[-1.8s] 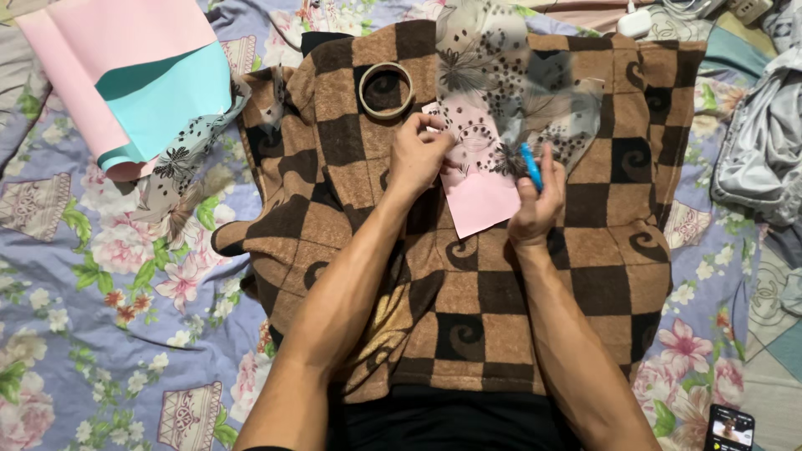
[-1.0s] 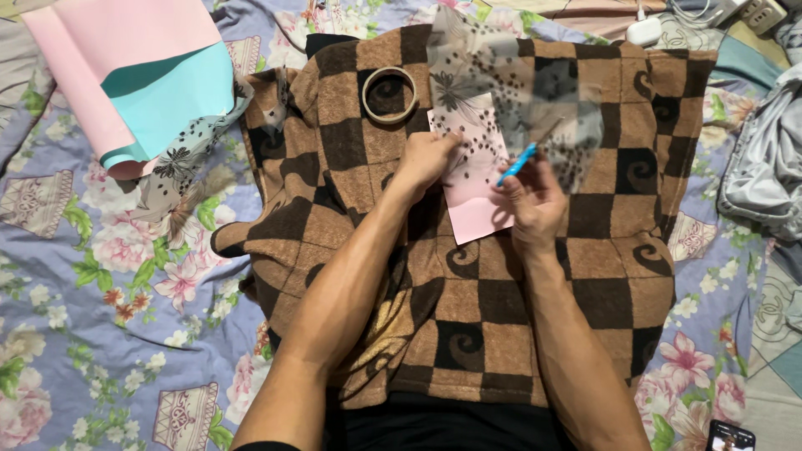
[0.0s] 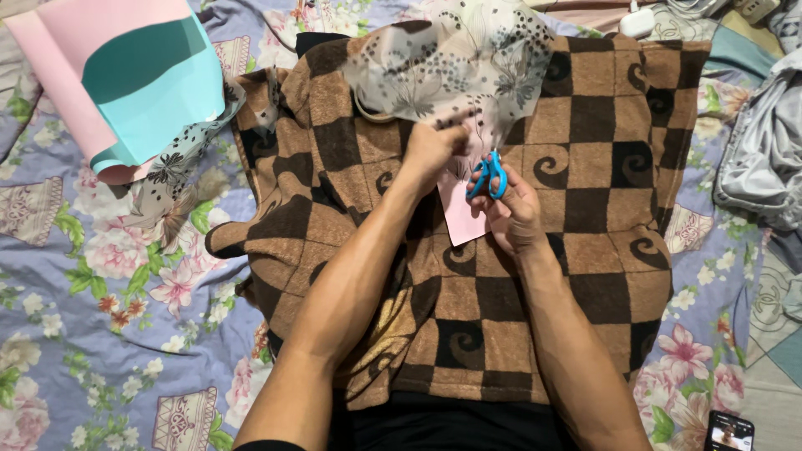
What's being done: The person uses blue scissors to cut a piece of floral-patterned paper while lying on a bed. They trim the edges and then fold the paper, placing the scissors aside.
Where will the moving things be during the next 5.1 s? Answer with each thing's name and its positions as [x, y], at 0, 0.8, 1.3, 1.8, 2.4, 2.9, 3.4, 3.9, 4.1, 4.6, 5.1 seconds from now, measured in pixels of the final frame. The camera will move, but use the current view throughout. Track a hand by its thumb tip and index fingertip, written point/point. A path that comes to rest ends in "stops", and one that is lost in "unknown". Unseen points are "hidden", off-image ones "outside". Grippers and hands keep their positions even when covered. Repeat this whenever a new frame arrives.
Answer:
blue-handled scissors: [490, 169] [464, 177] [470, 172] [471, 173] stops
left hand: [468, 128]/[473, 114] [456, 107]/[442, 88] [465, 119]/[452, 97] [465, 119]/[451, 103] [464, 119]/[451, 99] [467, 127]/[453, 100] stops
right hand: [499, 180]/[486, 160] [465, 189]/[458, 174] [470, 187]/[464, 170] [475, 187]/[465, 170] [473, 189]/[464, 171] [478, 186]/[468, 170] [480, 185]/[468, 170] [480, 187]/[470, 171] [477, 189]/[468, 174] [473, 192]/[466, 175] [471, 193]/[466, 174]

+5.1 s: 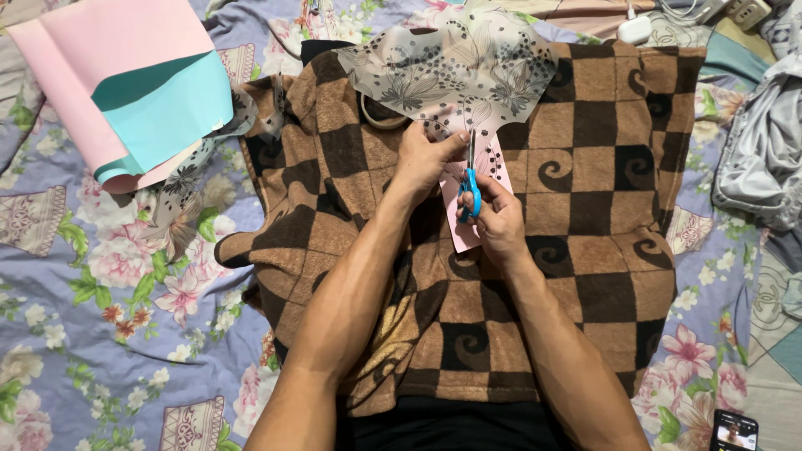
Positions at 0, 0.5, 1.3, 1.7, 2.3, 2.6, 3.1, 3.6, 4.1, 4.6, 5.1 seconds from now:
blue-handled scissors: [470, 182] [470, 180] [478, 174] [478, 175] [480, 178] [480, 180] [481, 178] [487, 173] stops
translucent floral-patterned paper: [456, 74] [457, 74] [459, 79] [459, 81] [457, 78] [454, 81] [451, 83] [455, 91] stops
left hand: [466, 136]/[451, 108] [467, 135]/[452, 107] [474, 144]/[461, 120] [476, 147]/[469, 136] [472, 132]/[469, 135] [470, 132]/[465, 128] [470, 133]/[466, 131] [475, 140]/[470, 135] stops
right hand: [469, 196]/[463, 177] [467, 196]/[462, 176] [476, 188]/[472, 171] [474, 186]/[470, 172] [477, 188]/[473, 173] [474, 191]/[470, 174] [476, 188]/[474, 174] [487, 176]/[482, 174] [486, 176]/[480, 171] [486, 177]/[481, 170] [485, 180]/[482, 176]

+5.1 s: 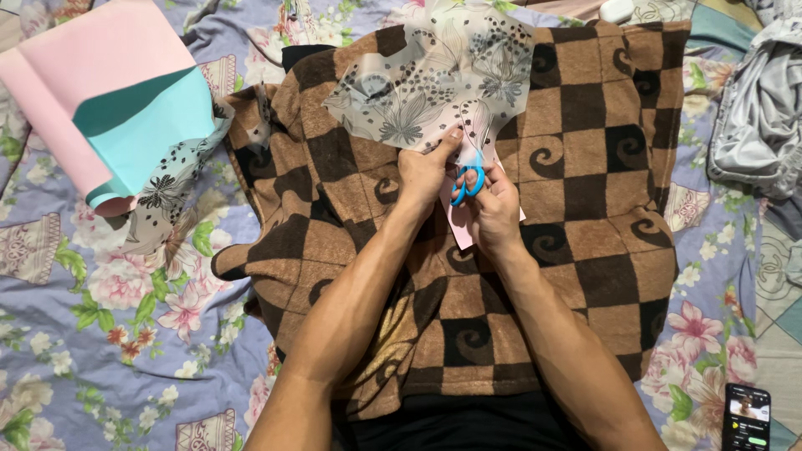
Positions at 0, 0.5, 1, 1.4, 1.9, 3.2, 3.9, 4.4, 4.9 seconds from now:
translucent floral-patterned paper: [439, 81] [445, 84] [449, 84] [447, 81] [451, 82] [461, 86] [459, 86] [462, 89] [464, 92]
left hand: [458, 135]/[455, 132] [458, 138]/[457, 135] [451, 140]/[454, 140] [453, 134]/[445, 121] [459, 136]/[448, 117] [461, 141]/[440, 103] [459, 143]/[439, 106] [458, 140]/[439, 103] [447, 136]/[436, 120]
right hand: [471, 173]/[468, 169] [482, 170]/[477, 158] [483, 173]/[479, 167] [474, 175]/[470, 169] [480, 172]/[475, 162] [493, 164]/[480, 159] [491, 164]/[480, 158] [489, 166]/[480, 161] [486, 172]/[477, 167]

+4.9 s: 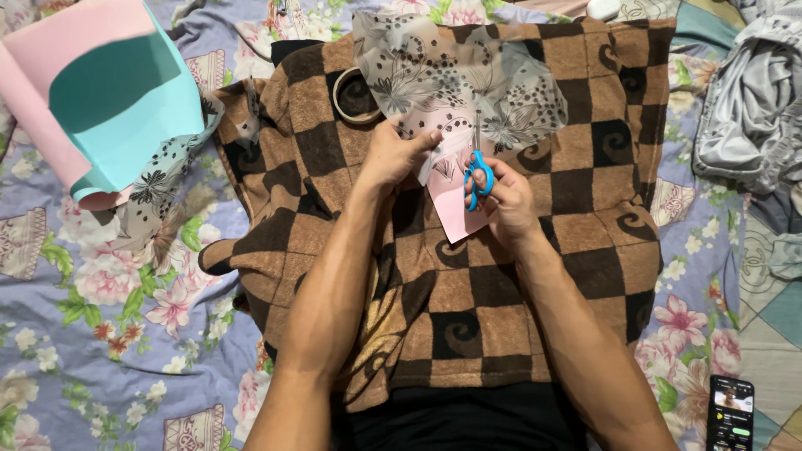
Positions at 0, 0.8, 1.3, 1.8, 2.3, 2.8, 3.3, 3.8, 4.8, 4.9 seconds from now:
blue-handled scissors: [477, 167] [463, 159] [455, 157] [447, 165] [455, 159] [456, 158] [445, 171] [482, 203] [462, 159] [459, 159]
translucent floral-patterned paper: [457, 91] [459, 94] [457, 97] [448, 101] [452, 102] [451, 103] [446, 101] [445, 108] [450, 87] [452, 87]
left hand: [440, 135]/[430, 119] [457, 139]/[451, 150] [449, 126]/[455, 127] [434, 125]/[435, 125] [445, 132]/[445, 139] [447, 134]/[446, 139] [428, 127]/[432, 124] [425, 116]/[435, 121] [430, 119]/[417, 116] [433, 125]/[425, 121]
right hand: [479, 171]/[470, 166] [456, 172]/[454, 155] [455, 164]/[447, 151] [454, 169]/[438, 161] [457, 164]/[446, 152] [458, 162]/[447, 152] [447, 177]/[439, 167] [483, 204]/[469, 202] [468, 159]/[454, 157] [466, 162]/[452, 157]

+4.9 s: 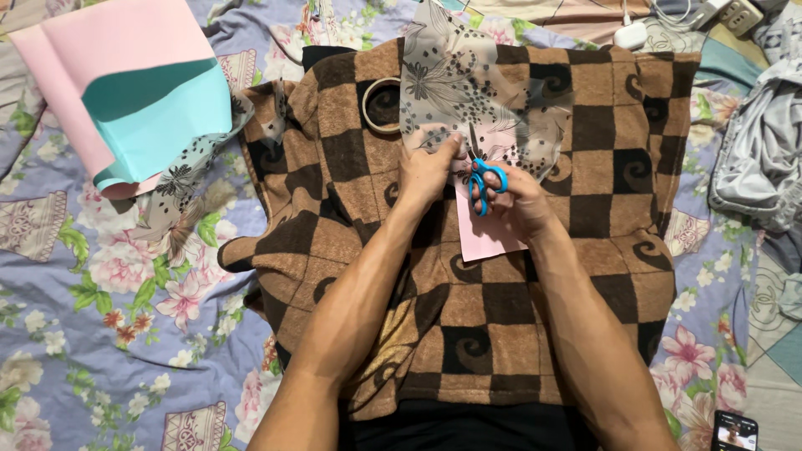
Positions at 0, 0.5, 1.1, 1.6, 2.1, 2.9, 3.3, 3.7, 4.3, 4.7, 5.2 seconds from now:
left hand: [457, 139]/[448, 134] [458, 139]/[447, 131] [454, 125]/[445, 118] [463, 145]/[458, 121] [454, 131]/[446, 118] [449, 129]/[435, 112] [453, 129]/[441, 109] [455, 136]/[452, 106] [464, 138]/[462, 107] stops
right hand: [488, 176]/[474, 171] [496, 169]/[478, 166] [489, 170]/[473, 163] [478, 168]/[465, 158] [475, 168]/[460, 162] [466, 174]/[458, 164] [466, 176]/[457, 165] [471, 178]/[461, 165] [484, 182]/[472, 169] [488, 184]/[476, 171] [493, 184]/[480, 173]

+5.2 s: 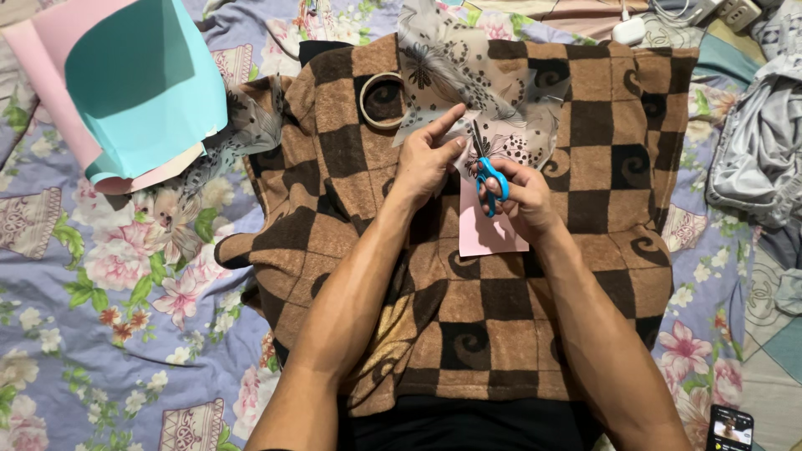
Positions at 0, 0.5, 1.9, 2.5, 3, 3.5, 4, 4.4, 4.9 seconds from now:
blue-handled scissors: [486, 172] [486, 171] [484, 169] [486, 173] [496, 175] [527, 169] [516, 157] [515, 162] [500, 165]
translucent floral-patterned paper: [476, 98] [473, 98] [483, 101] [484, 103] [483, 104] [476, 131] [494, 126] stops
left hand: [466, 143]/[462, 107] [466, 145]/[463, 106] [467, 141]/[468, 112] [467, 143]/[469, 116] [466, 148]/[468, 118] [469, 154]/[475, 123] [441, 121]/[393, 75] [447, 145]/[433, 164] [455, 140]/[448, 143]
right hand: [492, 181]/[479, 169] [489, 183]/[479, 170] [487, 176]/[477, 165] [490, 183]/[480, 172] [497, 188]/[486, 174] [548, 177]/[515, 167] [523, 160]/[508, 148] [523, 166]/[508, 153] [505, 170]/[492, 157]

